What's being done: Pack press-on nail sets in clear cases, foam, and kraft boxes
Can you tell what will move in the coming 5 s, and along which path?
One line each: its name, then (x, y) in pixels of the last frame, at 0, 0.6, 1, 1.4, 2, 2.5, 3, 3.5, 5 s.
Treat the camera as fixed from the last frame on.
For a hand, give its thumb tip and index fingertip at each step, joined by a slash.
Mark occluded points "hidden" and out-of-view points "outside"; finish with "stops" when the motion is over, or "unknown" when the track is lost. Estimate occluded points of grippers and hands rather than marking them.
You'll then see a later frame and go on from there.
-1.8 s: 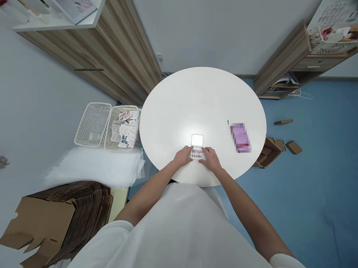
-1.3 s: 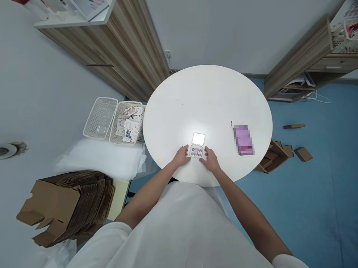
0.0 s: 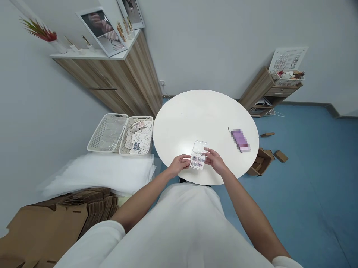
card of purple press-on nails: (197, 162) (196, 162) (197, 161) (202, 160) (205, 157) (186, 153) (166, 142) (165, 139) (165, 139)
clear plastic hinged case: (199, 156) (196, 161) (197, 161) (202, 159) (205, 156) (186, 153) (166, 142) (165, 138) (165, 139)
left hand: (191, 163)/(191, 158) (189, 163)/(190, 159) (191, 163)/(191, 158) (195, 160)/(196, 157) (201, 161)/(198, 159) (182, 158)/(180, 154) (163, 145)/(161, 144) (163, 143)/(160, 140) (134, 178)/(131, 175)
right hand: (207, 152)/(204, 149) (204, 159)/(200, 155) (205, 163)/(205, 158) (210, 162)/(210, 158) (212, 159)/(211, 155) (191, 154)/(192, 151) (170, 145)/(171, 142) (168, 142)/(170, 139) (137, 177)/(132, 174)

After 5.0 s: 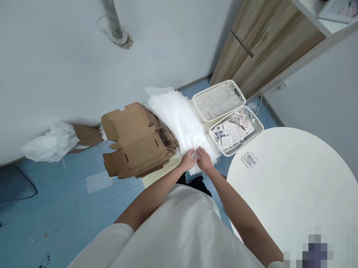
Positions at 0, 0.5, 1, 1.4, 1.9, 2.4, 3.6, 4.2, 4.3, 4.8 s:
white foam sheet: (180, 125) (181, 125) (182, 127) (182, 128) (189, 131) (235, 167) (241, 181) stops
left hand: (197, 158)/(195, 151) (194, 149)/(193, 150) (191, 150)/(191, 153) (192, 152)/(193, 154) (201, 157)/(195, 147) (240, 188)/(235, 169) (249, 208)/(256, 203) (252, 196)/(257, 184) (249, 181)/(252, 169) (243, 162)/(242, 156)
right hand: (198, 158)/(196, 150) (195, 162)/(188, 157) (198, 151)/(205, 143) (202, 146)/(203, 141) (230, 162)/(227, 154) (275, 220)/(277, 210) (265, 234)/(267, 225) (266, 220)/(271, 212) (262, 207)/(266, 198) (244, 178)/(250, 166)

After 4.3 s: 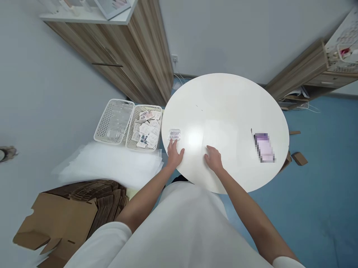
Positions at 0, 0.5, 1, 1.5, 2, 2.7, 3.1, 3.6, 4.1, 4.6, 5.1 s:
card of purple press-on nails: (175, 135) (174, 136) (194, 143) (216, 158) (214, 162) (214, 162) (214, 162) hidden hidden hidden hidden
clear plastic hinged case: (175, 135) (175, 136) (194, 143) (216, 158) (214, 162) (214, 162) (214, 162) (214, 162) hidden hidden hidden
white foam sheet: (205, 143) (205, 143) (205, 143) (205, 143) (205, 143) (213, 146) (216, 147) (214, 147) (214, 148) (213, 149) (208, 153)
left hand: (183, 150)/(177, 141) (171, 141)/(170, 137) (188, 148)/(189, 142) (211, 163)/(213, 158) (211, 172)/(213, 163) (208, 177)/(211, 174) (211, 172)/(210, 173) (210, 169)/(210, 168) (206, 184)/(207, 164) (210, 173)/(212, 169) (208, 167)/(205, 170)
right hand: (207, 156)/(206, 147) (182, 151)/(180, 138) (201, 159)/(198, 149) (228, 172)/(222, 165) (220, 182)/(219, 176) (218, 181)/(216, 182) (226, 183)/(227, 175) (215, 182)/(215, 175) (218, 178)/(217, 171) (220, 177)/(217, 172) (221, 169)/(218, 166)

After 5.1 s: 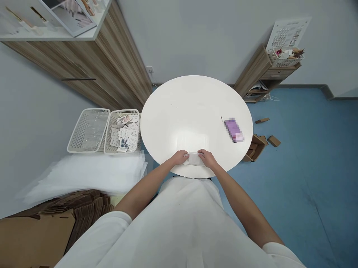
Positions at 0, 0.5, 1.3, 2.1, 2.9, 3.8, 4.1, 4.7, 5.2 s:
white foam sheet: (193, 149) (193, 150) (193, 148) (186, 147) (185, 147) (188, 146) (189, 147) stops
left hand: (189, 156)/(187, 159) (191, 161)/(190, 150) (192, 163)/(192, 150) (190, 167)/(192, 153) (181, 162)/(172, 155) (189, 161)/(190, 157) (187, 160)/(188, 154) (188, 168)/(191, 154) (185, 156)/(186, 152)
right hand: (200, 155)/(198, 154) (199, 154)/(196, 152) (205, 160)/(211, 153) (194, 157)/(191, 154) (194, 160)/(194, 150) (193, 156)/(192, 152) (192, 155)/(192, 152) (193, 165)/(189, 152) (193, 155)/(191, 155)

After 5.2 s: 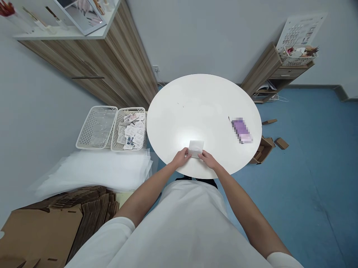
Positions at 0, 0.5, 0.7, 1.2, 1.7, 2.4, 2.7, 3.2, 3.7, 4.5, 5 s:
white foam sheet: (196, 149) (195, 148) (196, 148) (196, 149) (188, 146) (161, 134) stops
left hand: (191, 156)/(192, 152) (191, 151)/(189, 148) (191, 150)/(186, 147) (188, 153)/(184, 148) (184, 152)/(186, 150) (161, 146)/(158, 138) unknown
right hand: (199, 155)/(198, 155) (199, 152)/(202, 149) (200, 151)/(203, 148) (204, 157)/(204, 149) (193, 153)/(190, 146) (167, 142)/(166, 134) (165, 141)/(165, 132) (169, 142)/(170, 135) (173, 154)/(170, 152) (89, 210)/(78, 211) (83, 210)/(80, 211)

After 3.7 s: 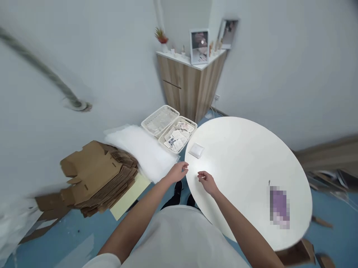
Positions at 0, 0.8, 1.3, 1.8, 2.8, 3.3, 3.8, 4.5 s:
flat kraft box blank: (89, 173) (89, 173) (92, 172) (91, 171) (89, 171) (82, 167) (119, 150) (229, 177)
left hand: (189, 170)/(190, 167) (98, 189)/(96, 184) (78, 197)/(76, 191) (72, 201)/(72, 190) (85, 187)/(91, 187) (82, 195)/(92, 191) (101, 181)/(76, 173) (201, 181)/(199, 181)
right hand: (201, 178)/(199, 174) (127, 174)/(121, 168) (122, 170)/(120, 168) (113, 162)/(111, 160) (111, 192)/(112, 185) (103, 160)/(111, 154) (143, 153)/(147, 143) (255, 209)/(249, 205)

